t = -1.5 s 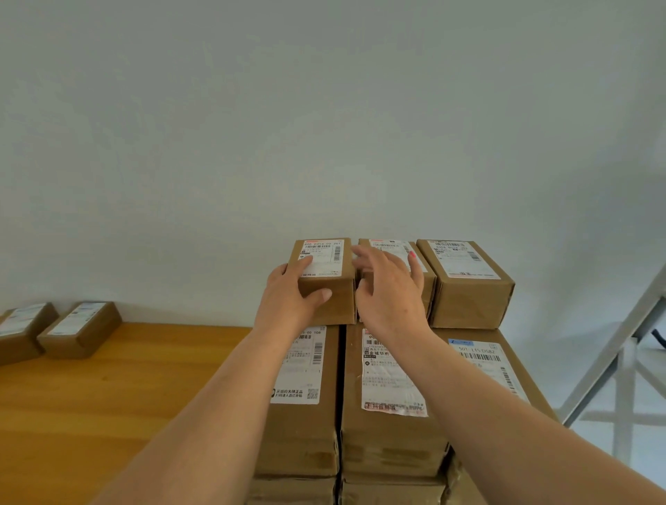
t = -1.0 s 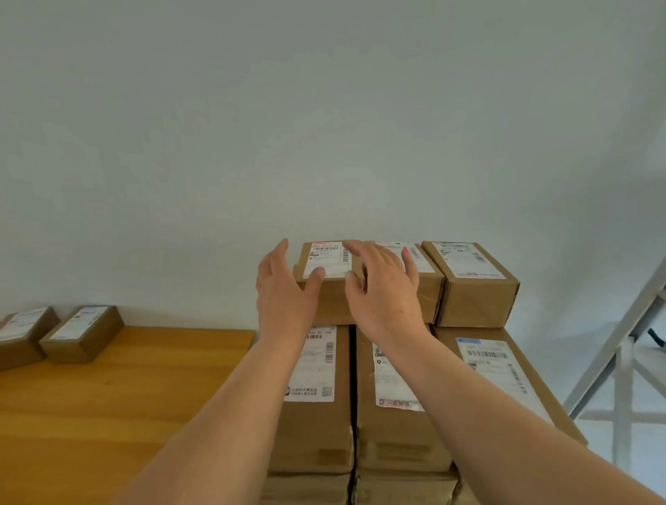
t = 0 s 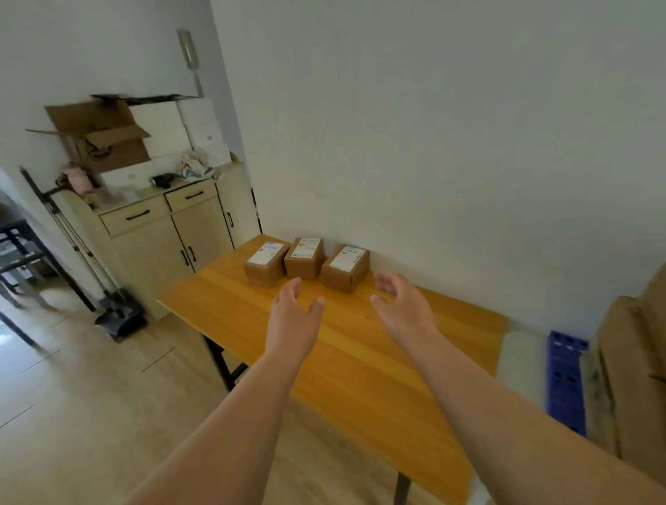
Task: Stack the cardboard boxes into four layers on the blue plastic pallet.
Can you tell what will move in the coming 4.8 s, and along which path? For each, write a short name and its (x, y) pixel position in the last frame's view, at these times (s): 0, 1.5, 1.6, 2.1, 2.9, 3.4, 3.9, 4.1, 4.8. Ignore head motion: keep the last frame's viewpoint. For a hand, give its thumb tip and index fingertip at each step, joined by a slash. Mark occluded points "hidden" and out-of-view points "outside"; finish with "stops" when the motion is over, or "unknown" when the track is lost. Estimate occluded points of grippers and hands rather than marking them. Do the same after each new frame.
small cardboard box with blue-marked white label: (346, 268) (346, 270) (353, 268) (505, 243) hidden hidden hidden hidden hidden
left hand: (319, 295)/(296, 275) (334, 263)/(335, 262) (338, 258)/(339, 255) (466, 247)/(478, 227) outside outside unknown
right hand: (371, 293)/(375, 266) (343, 262)/(363, 269) (347, 261)/(370, 266) (449, 264)/(555, 245) unknown

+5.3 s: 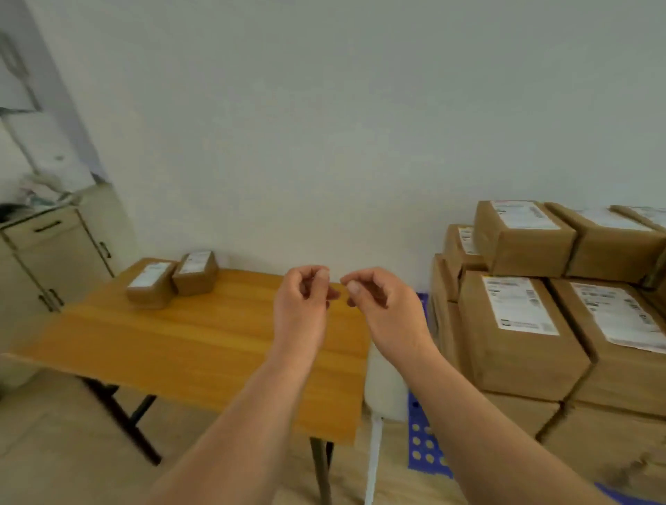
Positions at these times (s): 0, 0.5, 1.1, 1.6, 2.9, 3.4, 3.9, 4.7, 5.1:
small cardboard box with blue-marked white label: (196, 272) (196, 272) (196, 272) (198, 270) (540, 236) (649, 259) outside stops
left hand: (322, 272)/(327, 274) (81, 282)/(75, 271) (135, 267)/(135, 263) (175, 269)/(176, 265) (476, 249)/(488, 228) (628, 274)/(610, 250) outside/(623, 265) outside/(640, 260) outside/(585, 242)
right hand: (350, 286)/(342, 283) (138, 271)/(143, 263) (166, 259)/(177, 253) (175, 266)/(196, 268) (468, 268)/(603, 239) (616, 283)/outside outside outside outside

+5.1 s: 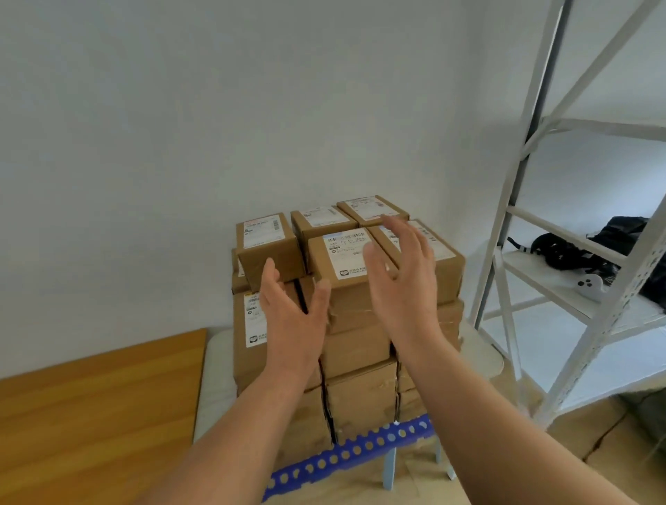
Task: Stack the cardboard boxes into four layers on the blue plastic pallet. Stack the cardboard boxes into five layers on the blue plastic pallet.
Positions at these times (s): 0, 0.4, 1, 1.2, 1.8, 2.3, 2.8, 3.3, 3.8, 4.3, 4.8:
small cardboard box with blue-marked white label: outside outside outside outside outside outside outside (22, 392) (111, 298) (152, 268) (236, 298)
left hand: (328, 278)/(269, 254) (124, 322)/(60, 316) outside outside outside outside outside outside (46, 320)/(54, 304) (91, 292)/(105, 268) (220, 310)/(192, 302)
right hand: (371, 241)/(382, 211) (143, 319)/(136, 290) outside outside outside outside outside outside/(24, 373) (89, 316)/(129, 285) (144, 286)/(174, 252) (325, 262)/(321, 230)

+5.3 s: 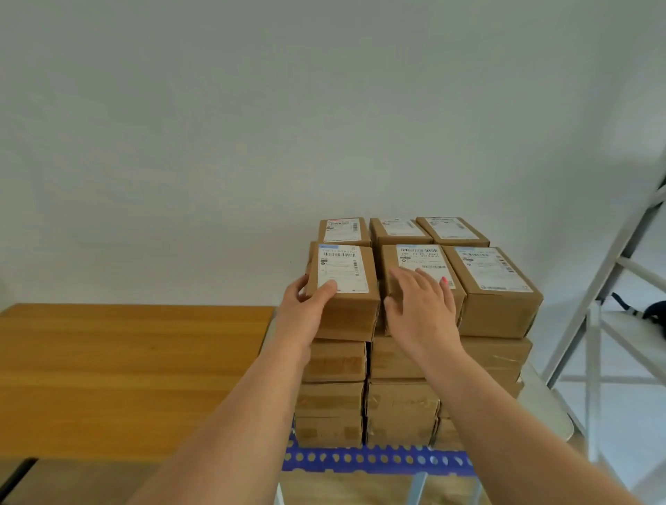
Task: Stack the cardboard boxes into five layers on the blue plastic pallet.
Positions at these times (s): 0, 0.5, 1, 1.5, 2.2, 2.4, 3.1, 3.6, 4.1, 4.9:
left hand: (333, 280)/(309, 274) (335, 276)/(313, 276) (329, 274)/(297, 269) (398, 262)/(373, 236) (349, 284)/(287, 297) (350, 284)/(290, 302) (379, 281)/(333, 258) (534, 306)/(565, 284) (572, 286)/(572, 250) (527, 285)/(506, 258)
right hand: (388, 291)/(394, 258) (388, 292)/(392, 258) (391, 290)/(393, 256) (500, 270)/(504, 245) (520, 288)/(541, 281) (524, 285)/(535, 283) (527, 283)/(533, 279) (530, 339)/(530, 306) (575, 267)/(552, 266) (516, 240)/(489, 254)

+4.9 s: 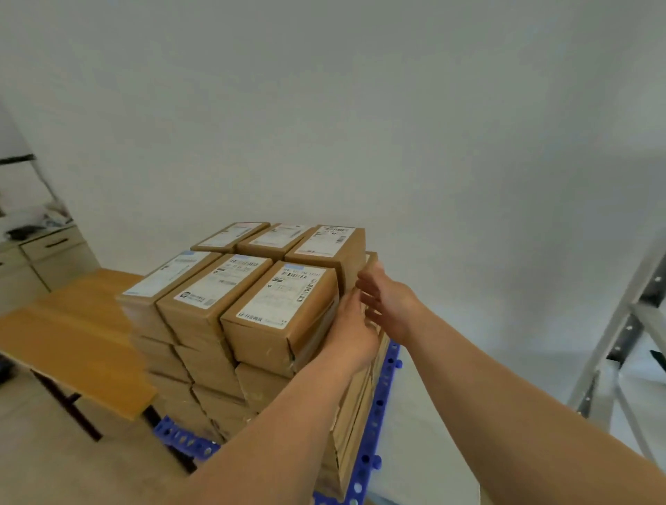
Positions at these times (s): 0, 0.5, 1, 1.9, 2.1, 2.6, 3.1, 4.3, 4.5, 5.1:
left hand: (371, 320)/(367, 282) (372, 305)/(360, 270) (374, 382)/(373, 338) (365, 383)/(361, 345) (364, 378)/(360, 341) (376, 389)/(373, 355) (370, 419)/(373, 379) (367, 479)/(362, 445) (365, 485)/(365, 445) (352, 496)/(357, 451)
right hand: (374, 263)/(354, 276) (367, 263)/(349, 276) (376, 277)/(369, 295) (370, 280)/(366, 294) (365, 270)/(358, 281) (382, 284)/(378, 294) (370, 332)/(368, 334) (381, 350)/(370, 363) (377, 348)/(373, 364) (384, 340)/(379, 357)

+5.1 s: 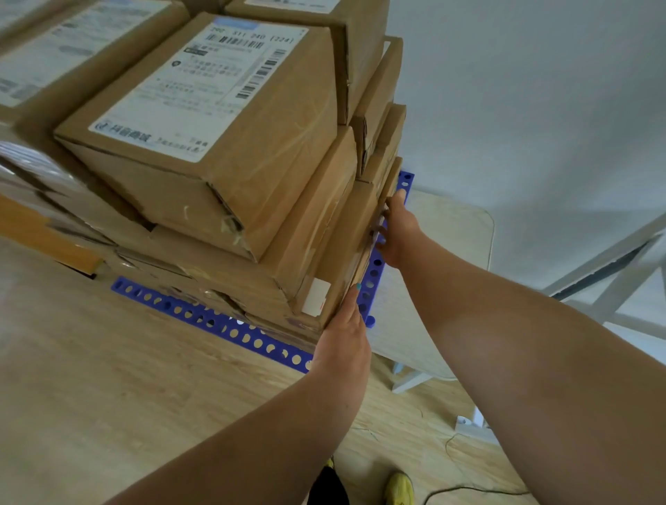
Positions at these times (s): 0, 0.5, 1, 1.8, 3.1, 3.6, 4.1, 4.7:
left hand: (342, 360)/(350, 317) (343, 361)/(352, 316) (295, 398)/(327, 383) (139, 338)/(154, 286) (123, 288)/(130, 243) (78, 232)/(86, 183) (82, 235)/(99, 201) (176, 333)/(204, 321)
right hand: (396, 189)/(383, 211) (393, 197)/(385, 219) (363, 262)/(353, 265) (213, 345)/(217, 294) (200, 320)/(183, 257) (207, 274)/(133, 187) (191, 264)/(136, 191) (277, 377)/(261, 333)

